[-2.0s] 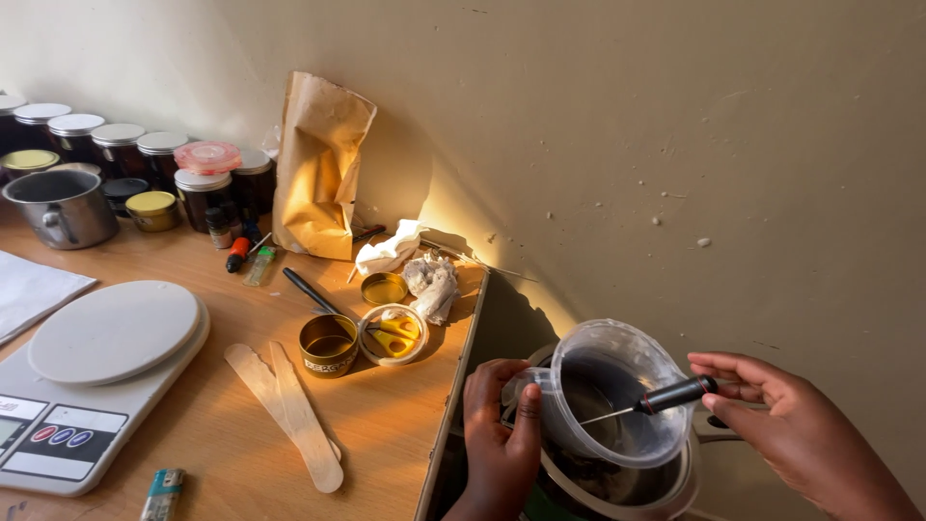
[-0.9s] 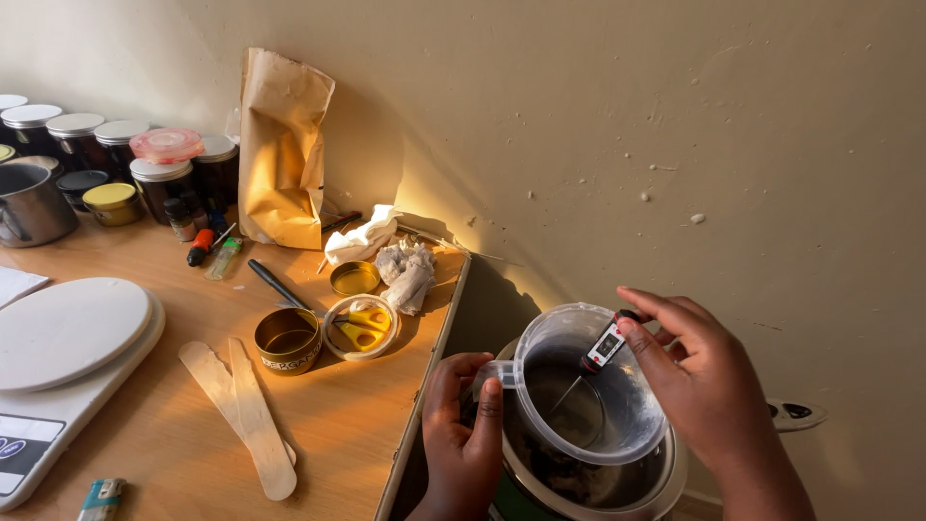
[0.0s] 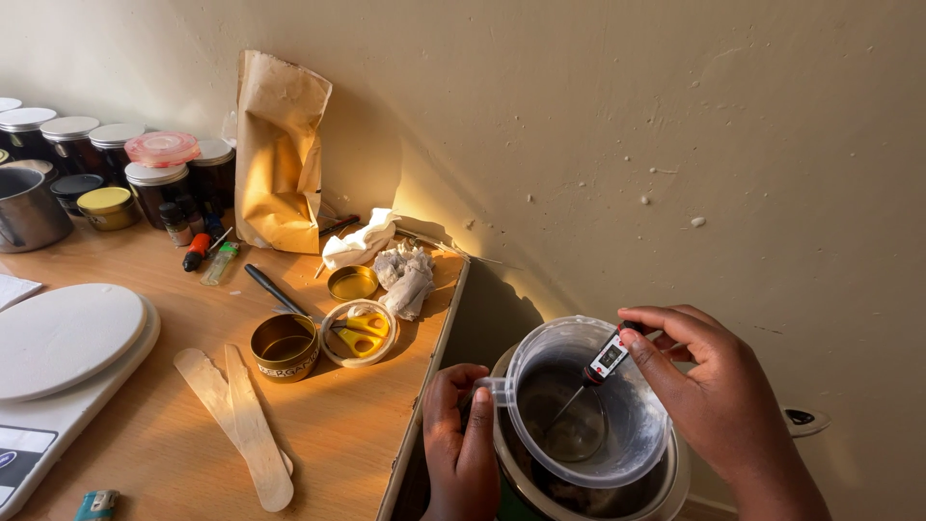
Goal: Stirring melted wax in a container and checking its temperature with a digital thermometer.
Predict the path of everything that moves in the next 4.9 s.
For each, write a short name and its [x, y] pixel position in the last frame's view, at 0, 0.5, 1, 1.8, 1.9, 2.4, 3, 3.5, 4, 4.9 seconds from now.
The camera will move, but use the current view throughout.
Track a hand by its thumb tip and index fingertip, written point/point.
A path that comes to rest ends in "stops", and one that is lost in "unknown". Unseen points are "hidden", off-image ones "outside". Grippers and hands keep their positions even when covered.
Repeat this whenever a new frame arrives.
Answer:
clear plastic measuring jug: [586, 402] [569, 422] [535, 431] [554, 403] stops
digital probe thermometer: [606, 360] [591, 376] [566, 405] [505, 395] [498, 394] [470, 390] [466, 380] [462, 373] [455, 381] [462, 373]
white paper tissue: [359, 240] [359, 240] [359, 240] [327, 251] [332, 246] [384, 143] [450, 358] [456, 358] [459, 356] [327, 227]
left hand: [481, 391]/[487, 379] [467, 392]/[483, 387] [500, 407]/[490, 356] [478, 393]/[468, 373] [481, 404]/[466, 385] [469, 371]/[468, 348] [459, 366]/[467, 359] [426, 362]/[455, 386] [426, 357]/[459, 377] [430, 353]/[463, 355]
right hand: [631, 338]/[617, 319] [606, 360]/[598, 339] [527, 401]/[509, 362] [341, 269]/[333, 273] [351, 264]/[335, 256] [397, 139]/[387, 97] [450, 399]/[446, 392] [464, 387]/[470, 382] [463, 373]/[465, 380] [354, 266]/[290, 228]

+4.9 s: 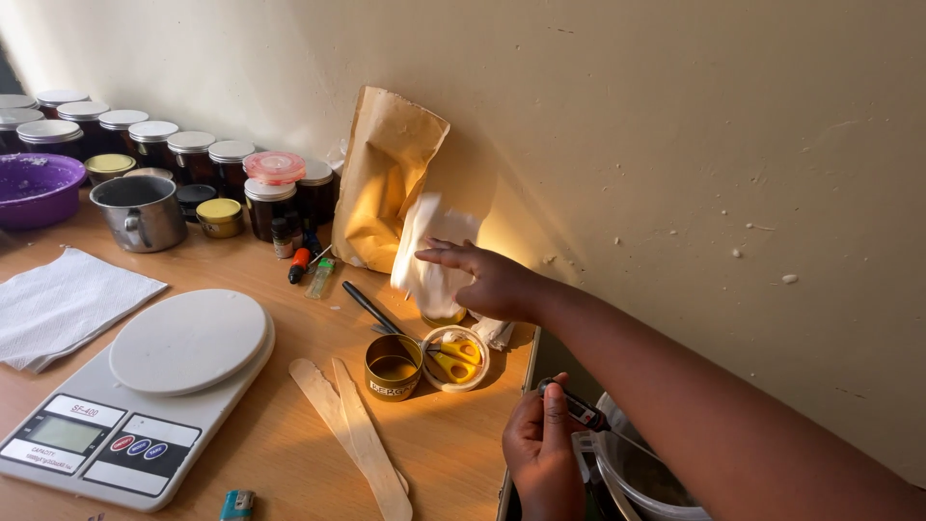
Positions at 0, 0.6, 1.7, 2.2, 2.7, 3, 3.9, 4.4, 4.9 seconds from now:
clear plastic measuring jug: [647, 475] [647, 475] [688, 454] [684, 459] [715, 474] [734, 486] [721, 480] [712, 475] [719, 479]
digital probe thermometer: [579, 411] [589, 421] [736, 422] [746, 432] [773, 431] [758, 432] [735, 428] [725, 424] [728, 426]
white paper tissue: [431, 255] [383, 275] stops
left hand: [549, 388]/[577, 393] [565, 395]/[586, 384] [583, 407]/[586, 430] [592, 427]/[585, 430] [603, 436]/[609, 455] [635, 444]/[625, 464] [622, 431]/[615, 455] [617, 426]/[609, 446] [617, 427]/[612, 445]
right hand: [472, 296]/[414, 256] [595, 375]/[557, 363] [757, 412]/[760, 394] [771, 423]/[772, 400] [795, 422]/[798, 389] [779, 424]/[770, 386] [754, 418]/[742, 387] [742, 414]/[730, 384] [745, 414]/[732, 385]

